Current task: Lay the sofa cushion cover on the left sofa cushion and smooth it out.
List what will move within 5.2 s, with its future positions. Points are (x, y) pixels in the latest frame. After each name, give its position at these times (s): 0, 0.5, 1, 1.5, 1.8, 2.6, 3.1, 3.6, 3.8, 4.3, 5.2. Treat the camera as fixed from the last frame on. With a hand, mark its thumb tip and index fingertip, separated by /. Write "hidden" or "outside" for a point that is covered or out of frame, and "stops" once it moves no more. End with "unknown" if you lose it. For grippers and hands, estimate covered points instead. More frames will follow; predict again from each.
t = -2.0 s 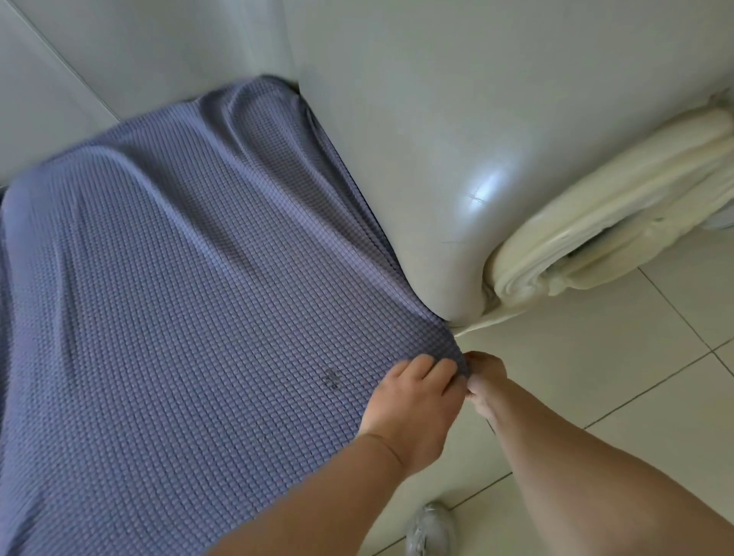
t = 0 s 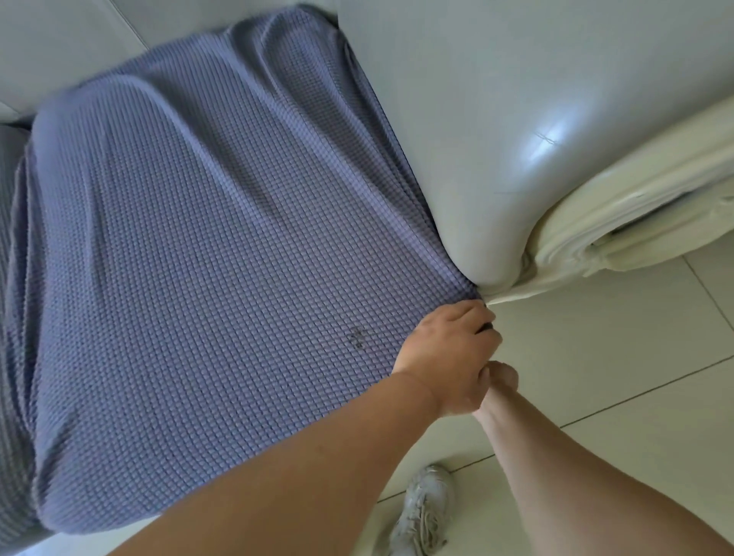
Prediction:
purple waffle-textured cushion cover: (224, 258) (219, 255) (211, 257) (204, 261) (219, 269) (180, 284) (100, 287) (112, 268) (113, 273) (108, 259) (144, 223)
left hand: (490, 364)/(497, 337) (410, 354)/(428, 317) (336, 388)/(359, 340) (282, 401)/(306, 354) (244, 418)/(267, 376) (38, 425)/(56, 391) (17, 395)/(41, 397) (16, 352)/(74, 365) (14, 348)/(76, 362) (15, 309)/(47, 318) (31, 258)/(62, 261)
right hand: (477, 325)/(465, 348) (432, 378)/(417, 387) (416, 402)/(407, 399) (299, 446)/(292, 448) (305, 442)/(309, 434) (168, 502)/(190, 486) (26, 484)/(24, 430) (82, 508)/(87, 439) (28, 509)/(42, 447) (6, 396)/(15, 337) (31, 348)/(40, 307)

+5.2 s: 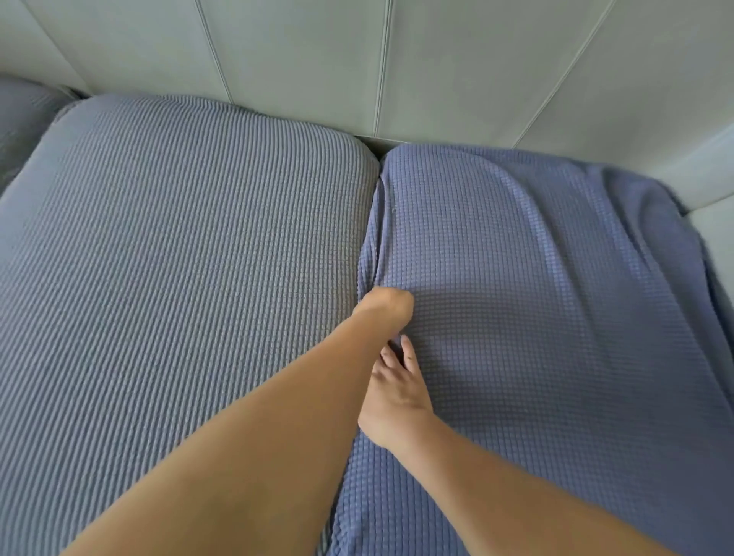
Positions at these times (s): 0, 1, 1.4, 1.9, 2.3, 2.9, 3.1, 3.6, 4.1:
purple waffle-textured cushion cover: (550, 355) (527, 325) (533, 310) (529, 298) (527, 289) (538, 307) (541, 314) (538, 327) (546, 334)
left hand: (394, 303)/(397, 308) (389, 238)/(386, 257) (378, 196)/(380, 212) (400, 193)/(394, 216) (411, 176)/(393, 195) (421, 204)/(398, 222) (428, 212)/(398, 226) (422, 243)/(388, 251) (417, 253)/(384, 269)
right hand: (351, 382)/(356, 336) (346, 316)/(359, 283) (366, 277)/(379, 243) (359, 261)/(367, 233) (364, 301)/(361, 273) (361, 337)/(357, 300) (362, 335)/(360, 301) (359, 357)/(360, 336) (363, 378)/(357, 345)

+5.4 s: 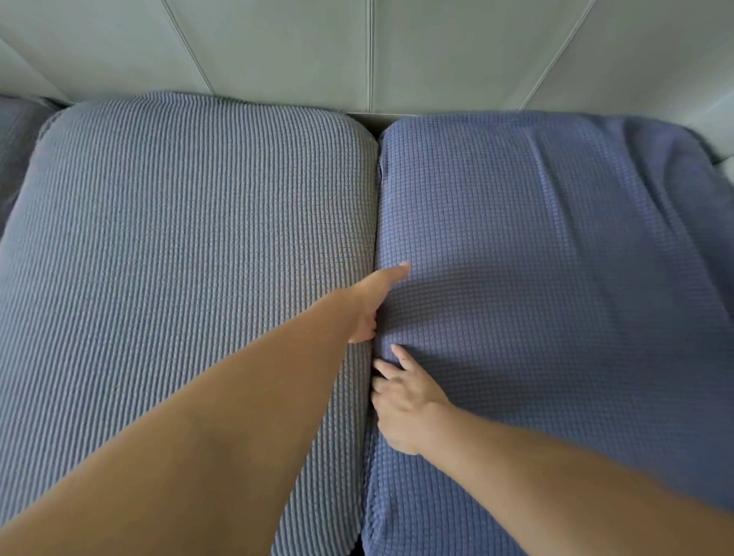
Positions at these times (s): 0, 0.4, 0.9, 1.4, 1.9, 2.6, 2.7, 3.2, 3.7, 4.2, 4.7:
purple waffle-textured cushion cover: (556, 321) (559, 322) (562, 314) (559, 317) (559, 313) (551, 294) (549, 296) (548, 262) (542, 248) (537, 235) (563, 242)
left hand: (413, 269)/(381, 300) (415, 279)/(376, 302) (411, 291)/(376, 306) (406, 293)/(376, 320) (415, 251)/(391, 269) (408, 180)/(396, 204) (403, 179)/(396, 204) (399, 131)/(393, 163) (388, 114)/(385, 149) (409, 116)/(410, 138) (454, 142)/(423, 128)
right hand: (379, 408)/(380, 390) (374, 428)/(385, 420) (373, 433)/(372, 424) (373, 433)/(376, 438) (379, 372)/(373, 324) (378, 293)/(383, 252) (376, 304)/(372, 269) (384, 239)/(385, 195) (388, 212)/(393, 172) (399, 191)/(406, 157) (470, 178)/(483, 147)

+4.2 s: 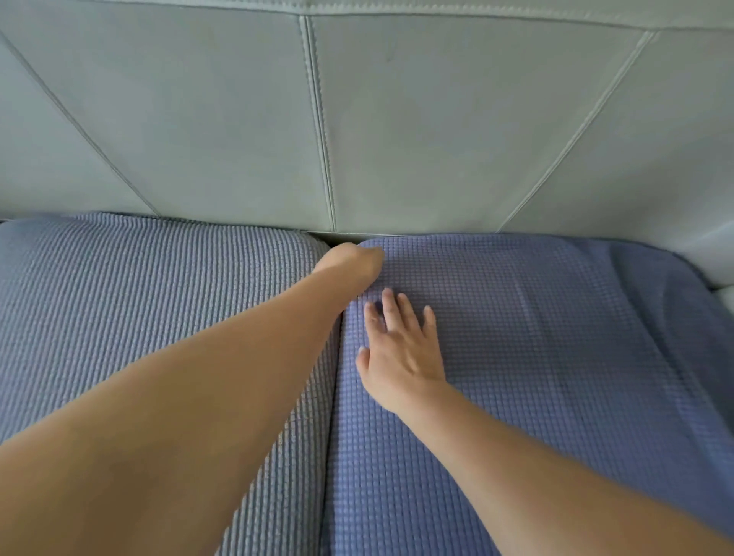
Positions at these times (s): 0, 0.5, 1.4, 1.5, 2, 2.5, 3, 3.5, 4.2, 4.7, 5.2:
purple waffle-textured cushion cover: (528, 407) (560, 413) (558, 440) (568, 431) (591, 414) (582, 404) (585, 397) (581, 391) (586, 399) (584, 414) (576, 375)
left hand: (373, 251)/(374, 273) (424, 281)/(390, 260) (606, 356)/(602, 308) (635, 356)/(633, 308) (696, 351)/(694, 301) (683, 318)/(676, 275) (695, 311)/(673, 270) (685, 291)/(665, 260) (698, 293)/(690, 270) (727, 362)/outside outside
right hand: (360, 340)/(370, 295) (443, 327)/(457, 287) (660, 341)/(660, 314) (669, 338)/(665, 315) (698, 339)/(701, 304) outside/(713, 291) (729, 286)/(717, 284) (689, 288)/(678, 279) (686, 305)/(688, 287) (715, 359)/(722, 333) (731, 431)/outside

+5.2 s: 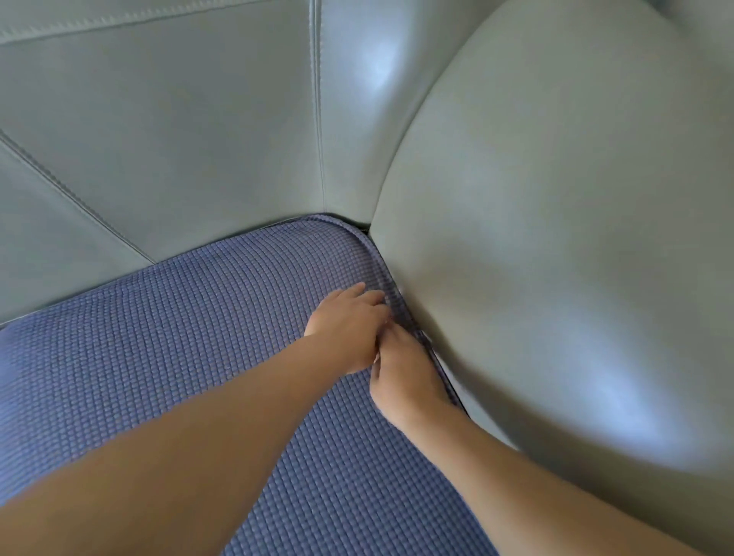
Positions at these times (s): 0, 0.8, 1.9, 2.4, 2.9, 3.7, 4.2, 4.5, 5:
purple waffle-textured cushion cover: (212, 378) (224, 351) (226, 320) (224, 375) (222, 373) (216, 409) (216, 438) (237, 433) (233, 444)
left hand: (385, 336)/(396, 301) (386, 290)/(387, 266) (371, 259)/(372, 242) (399, 325)/(407, 312) (397, 319)/(404, 305) (409, 385)/(421, 334) (417, 436)/(429, 374) (429, 419)/(438, 363) (430, 426)/(443, 372)
right hand: (371, 354)/(375, 310) (367, 339)/(392, 307) (358, 309)/(382, 275) (367, 342)/(385, 310) (369, 348)/(380, 324) (375, 393)/(395, 336) (409, 439)/(432, 377) (412, 437)/(431, 374) (404, 437)/(423, 379)

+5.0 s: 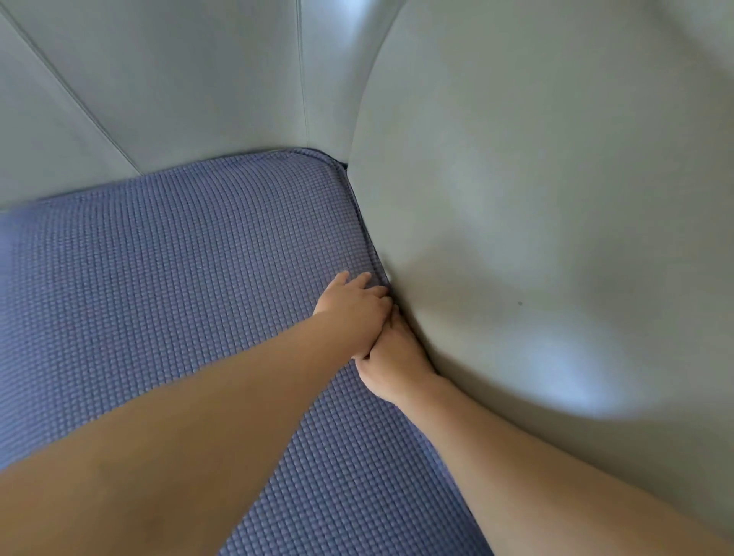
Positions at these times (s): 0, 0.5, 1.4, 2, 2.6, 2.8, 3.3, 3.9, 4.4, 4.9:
purple waffle-textured cushion cover: (195, 327) (194, 341) (193, 374) (184, 396) (202, 413) (204, 410) (205, 399) (203, 408) (205, 420) (190, 417)
left hand: (377, 338)/(397, 296) (384, 352)/(404, 319) (402, 414)/(429, 369) (418, 449)/(433, 403) (433, 454)/(430, 425) (435, 460)/(450, 420) (434, 480)/(454, 442) (446, 478)/(466, 443) (413, 458)/(424, 402) (361, 428)/(358, 363)
right hand: (352, 345)/(377, 300) (354, 365)/(376, 320) (362, 432)/(412, 373) (379, 500)/(420, 431) (400, 539)/(430, 458) (390, 520)/(437, 437) (406, 521)/(429, 453) outside/(462, 483) (387, 514)/(428, 444) (357, 432)/(397, 370)

